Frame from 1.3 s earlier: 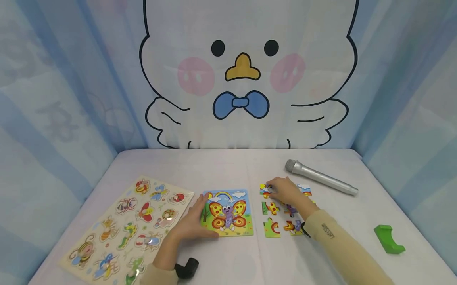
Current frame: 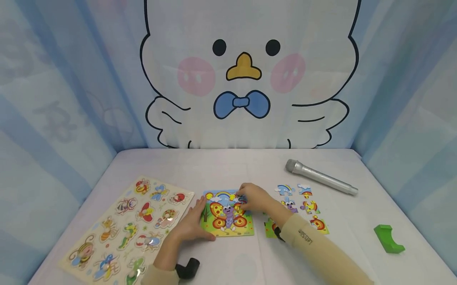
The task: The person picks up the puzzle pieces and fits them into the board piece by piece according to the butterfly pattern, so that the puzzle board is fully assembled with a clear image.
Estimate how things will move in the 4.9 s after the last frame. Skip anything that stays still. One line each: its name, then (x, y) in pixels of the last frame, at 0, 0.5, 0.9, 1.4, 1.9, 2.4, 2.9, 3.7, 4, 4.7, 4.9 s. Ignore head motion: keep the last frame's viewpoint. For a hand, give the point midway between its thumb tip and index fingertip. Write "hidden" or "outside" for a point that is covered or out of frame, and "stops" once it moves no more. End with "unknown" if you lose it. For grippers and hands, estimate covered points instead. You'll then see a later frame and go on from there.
sun corner puzzle piece: (236, 199) (223, 198) (214, 198) stops
rainbow puzzle piece: (284, 190) (284, 190) (284, 190) (284, 190) (284, 190) (284, 190) (284, 190) (284, 189) (283, 189) (275, 186) (266, 187)
right hand: (239, 200) (227, 202) (219, 200) (216, 199) (219, 197) (239, 190) (265, 186) (287, 188) (287, 188) (280, 187) (271, 188)

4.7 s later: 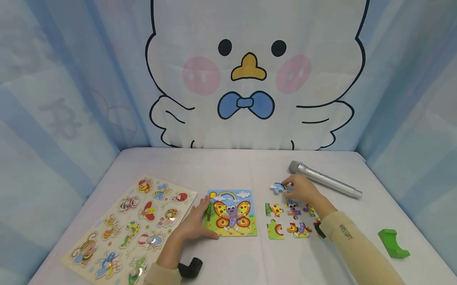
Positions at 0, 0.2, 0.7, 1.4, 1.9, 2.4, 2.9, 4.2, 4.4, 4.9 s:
rainbow puzzle piece: (278, 188) (269, 188) (242, 195) (228, 197) stops
right hand: (283, 189) (274, 189) (246, 196) (231, 200) (231, 200) (231, 198) (246, 190) (305, 188) (309, 191) (310, 192)

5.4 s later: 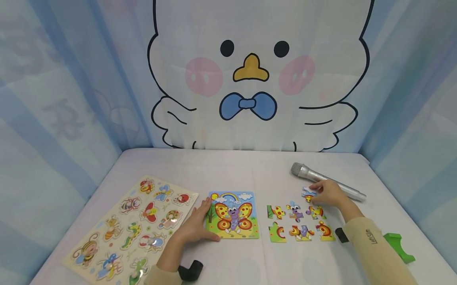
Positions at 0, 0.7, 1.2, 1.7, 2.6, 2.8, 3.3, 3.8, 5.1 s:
cloud corner puzzle piece: (309, 193) (287, 193) (267, 195) (250, 198) (245, 199) (245, 199) (246, 199) (245, 198) (248, 195)
right hand: (310, 194) (286, 192) (267, 196) (250, 199) (244, 201) (245, 202) (245, 201) (247, 199) (278, 212)

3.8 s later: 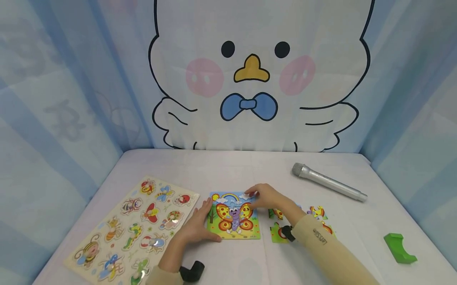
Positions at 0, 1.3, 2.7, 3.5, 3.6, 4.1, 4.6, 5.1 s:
tree and wing puzzle piece: (275, 214) (277, 212) (234, 210) (220, 211) stops
right hand: (248, 199) (279, 212) (235, 212) (222, 213) stops

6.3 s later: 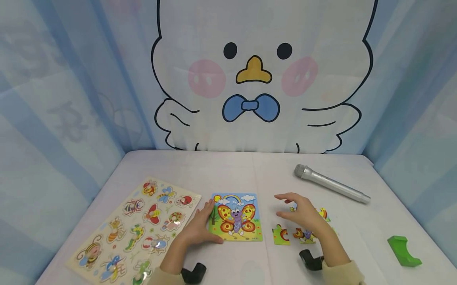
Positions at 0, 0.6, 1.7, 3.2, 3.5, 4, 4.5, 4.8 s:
butterfly face puzzle piece: (298, 212) (298, 212) (296, 211) (240, 212) stops
right hand: (276, 203) (296, 208) (297, 211) (241, 213) (237, 215) stops

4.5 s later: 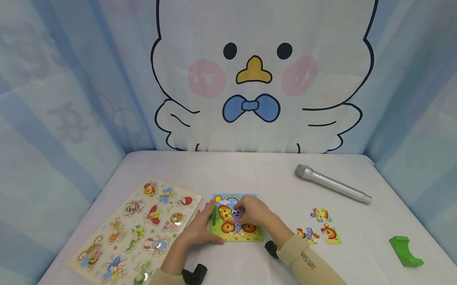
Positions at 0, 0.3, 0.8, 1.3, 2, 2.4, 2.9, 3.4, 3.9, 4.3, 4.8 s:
yellow wing puzzle piece: (321, 215) (321, 215) (321, 215) (321, 214) (320, 214) (320, 214) (318, 212) (294, 210) (266, 212) (250, 213) (249, 213)
right hand: (238, 215) (238, 214) (255, 206) (293, 202) (323, 213) (324, 214) (322, 213) (299, 212) (272, 213) (257, 216) (253, 217)

